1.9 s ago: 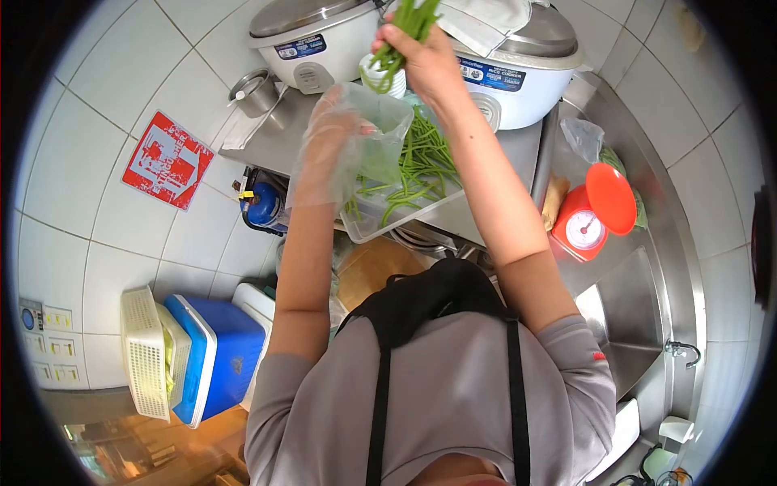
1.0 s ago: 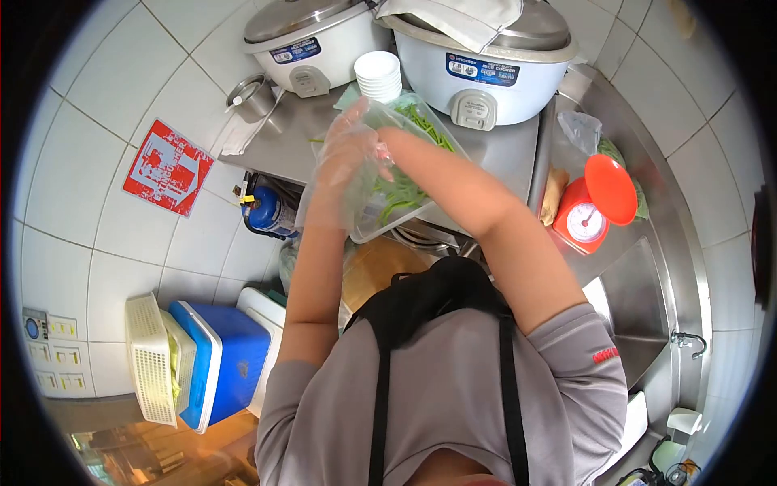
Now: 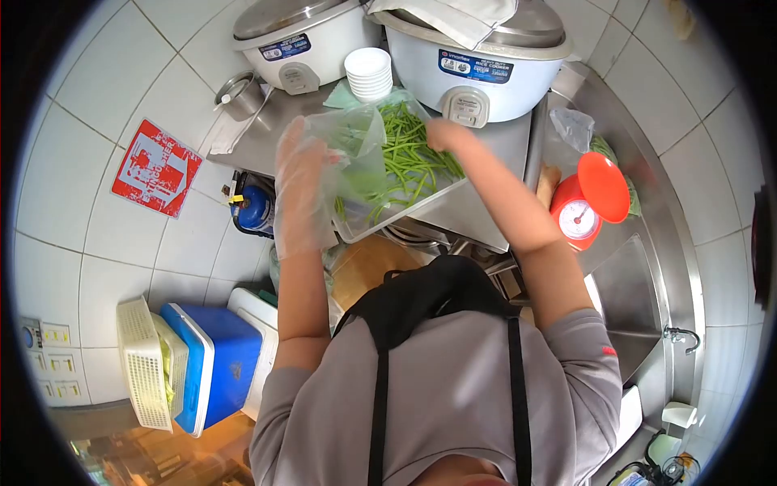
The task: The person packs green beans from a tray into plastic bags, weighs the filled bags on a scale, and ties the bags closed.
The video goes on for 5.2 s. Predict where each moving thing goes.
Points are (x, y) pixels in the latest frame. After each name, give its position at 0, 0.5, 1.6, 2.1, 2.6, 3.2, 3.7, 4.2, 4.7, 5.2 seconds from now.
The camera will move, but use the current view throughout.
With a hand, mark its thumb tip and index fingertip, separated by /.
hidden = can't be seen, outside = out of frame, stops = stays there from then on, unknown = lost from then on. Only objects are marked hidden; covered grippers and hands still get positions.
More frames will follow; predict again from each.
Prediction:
clear plastic bag: (353, 156) (347, 168) (370, 158) (393, 164) (388, 165) (372, 148) (358, 175) (357, 150) (367, 141) (363, 168)
left hand: (321, 144)/(304, 123) (307, 156)/(295, 144) (374, 118)/(369, 112) (394, 123)/(387, 122) (387, 125)/(379, 125) (376, 100)/(374, 76) (329, 144)/(339, 138) (325, 126)/(332, 119) (340, 123)/(346, 99) (320, 160)/(327, 140)
right hand: (432, 143)/(435, 142) (429, 155)/(427, 143) (415, 110)/(413, 110) (405, 97)/(400, 97) (388, 124)/(376, 111) (418, 110)/(425, 106) (402, 173)/(423, 142) (418, 143)/(419, 140) (415, 153)/(417, 135) (418, 144)/(413, 133)

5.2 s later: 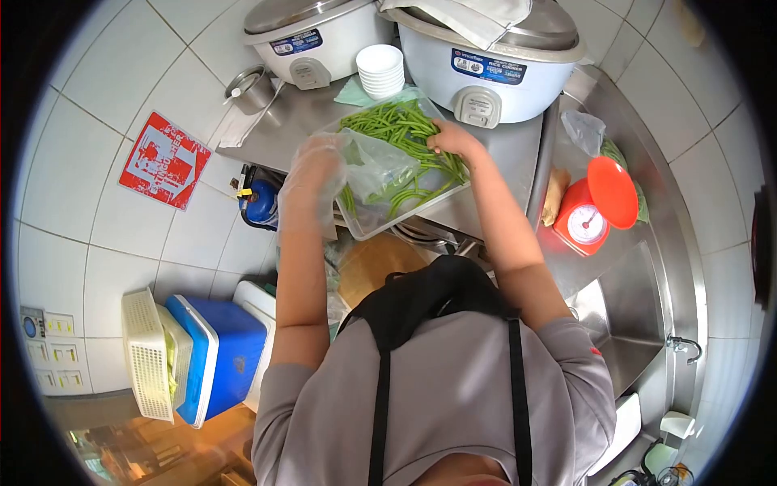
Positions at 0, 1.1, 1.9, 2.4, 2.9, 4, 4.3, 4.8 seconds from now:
clear plastic bag: (374, 166) (373, 147) (381, 160) (383, 142) (378, 155) (367, 171) (369, 172) (374, 145)
bunch of green beans: (442, 148) (427, 89) (429, 126) (442, 61) (388, 62) (411, 126) (426, 129) (426, 125)
left hand: (330, 157)/(338, 137) (335, 125)/(345, 118) (352, 150)/(353, 130) (364, 138)/(358, 108) (361, 145)/(351, 112) (317, 184)/(324, 180) (324, 180)/(330, 182) (344, 127)/(348, 121)
right hand: (429, 143)/(424, 132) (413, 84)/(419, 79) (416, 130)/(424, 112) (431, 35)/(430, 33) (379, 65)/(389, 52) (405, 131)/(407, 111) (418, 135)/(423, 121) (421, 130)/(429, 120)

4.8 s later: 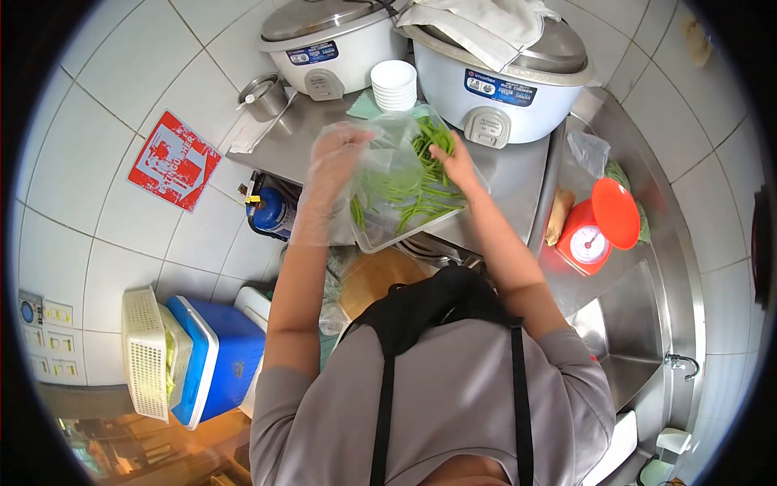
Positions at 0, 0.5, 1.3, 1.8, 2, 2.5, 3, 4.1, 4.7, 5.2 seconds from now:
clear plastic bag: (388, 162) (375, 178) (369, 178) (375, 180) (378, 182) (395, 185) (462, 139) (656, 218) (645, 247) (640, 261)
bunch of green beans: (437, 143) (453, 102) (373, 143) (363, 130) (368, 158) (391, 186) hidden hidden hidden hidden
left hand: (360, 142)/(364, 136) (342, 167)/(354, 150) (345, 136)/(344, 106) (333, 169)/(344, 154) (346, 158)/(362, 134) (372, 157)/(382, 136) (436, 111)/(455, 89) (663, 197)/(682, 197) (632, 213)/(653, 214) (622, 230)/(634, 229)
right hand: (433, 148)/(440, 138) (441, 86)/(444, 79) (364, 155)/(360, 131) (362, 148)/(352, 124) (371, 171)/(363, 153) (396, 179)/(379, 172) (523, 126)/(509, 112) (663, 206)/(659, 197) (655, 243)/(656, 232) (662, 255)/(665, 239)

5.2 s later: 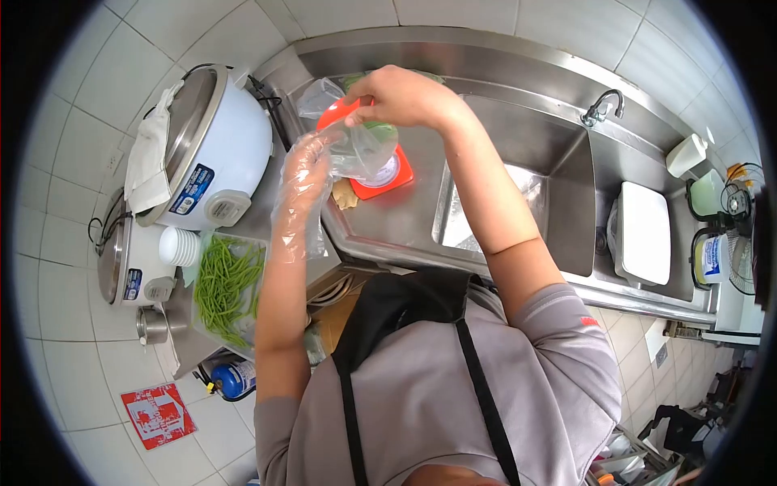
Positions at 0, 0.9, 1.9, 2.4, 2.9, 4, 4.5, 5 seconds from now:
clear plastic bag: (364, 146) (203, 233) (161, 348) (174, 331) (176, 335) (177, 338) (191, 328) (198, 332)
small bunch of green beans: hidden hidden hidden (241, 260) (198, 255) hidden hidden hidden
left hand: (325, 152)/(335, 133) (156, 247)/(150, 219) (139, 361)/(131, 350) (156, 343)/(145, 329) (158, 343)/(149, 331) (163, 350)/(152, 336) (173, 334)/(167, 324) (186, 312)/(188, 318)
right hand: (349, 123)/(349, 102) (198, 163)/(200, 165) (243, 262)/(237, 255) (236, 271)/(228, 262) (185, 258)/(190, 256) (252, 270)/(252, 274) (239, 281)/(234, 281) (175, 288)/(174, 287)

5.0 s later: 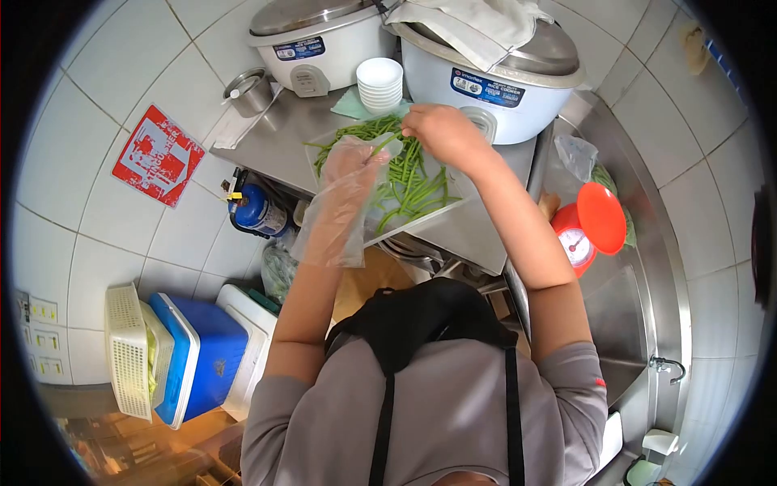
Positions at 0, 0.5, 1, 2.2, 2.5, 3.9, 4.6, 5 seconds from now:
clear plastic bag: (368, 182) (367, 186) (362, 178) (348, 184) (340, 174) (374, 163) (573, 153) (635, 184)
small bunch of green beans: hidden hidden hidden (422, 162) (448, 121) hidden hidden hidden
left hand: (387, 156)/(372, 159) (391, 152)/(382, 154) (343, 149)/(337, 144) (311, 192)/(315, 176) (323, 180)/(318, 150) (340, 128)/(344, 91) (568, 86)/(569, 40) (653, 126)/(659, 93)
right hand: (411, 129)/(409, 126) (400, 136)/(392, 127) (428, 148)/(428, 142) (418, 164)/(415, 156) (442, 114)/(439, 110) (406, 140)/(397, 138) (606, 153)/(604, 147) (671, 192)/(666, 189)

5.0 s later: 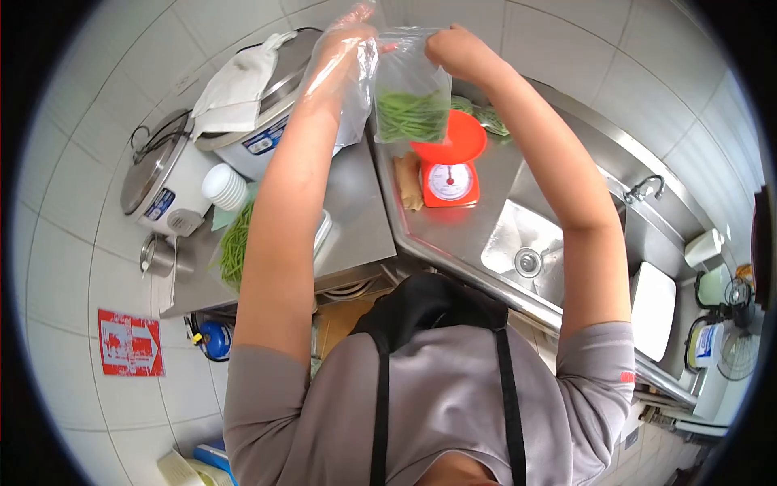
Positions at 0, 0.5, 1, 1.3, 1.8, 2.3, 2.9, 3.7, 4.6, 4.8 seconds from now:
clear plastic bag: (410, 90) (447, 105) (448, 144) (447, 141) (282, 139) (181, 315) (184, 347) (189, 340) (196, 267) (224, 253)
small bunch of green beans: hidden hidden hidden hidden hidden hidden (294, 263) (253, 278) (270, 243) (277, 219)
left hand: (372, 36)/(363, 6) (418, 87)/(417, 57) (427, 138)/(424, 124) (421, 139)/(409, 130) (223, 84)/(227, 90) (127, 317)/(130, 311) (143, 352)/(146, 349) (151, 341)/(153, 335) (159, 249)/(166, 248) (188, 241)/(194, 244)
right hand: (449, 59)/(444, 62) (466, 108)/(466, 110) (464, 145)/(461, 143) (458, 121)/(455, 118) (340, 228)/(340, 225) (289, 271)/(283, 265) (295, 263)/(292, 259) (248, 276)/(252, 260) (275, 239)/(275, 234) (282, 220)/(282, 218)

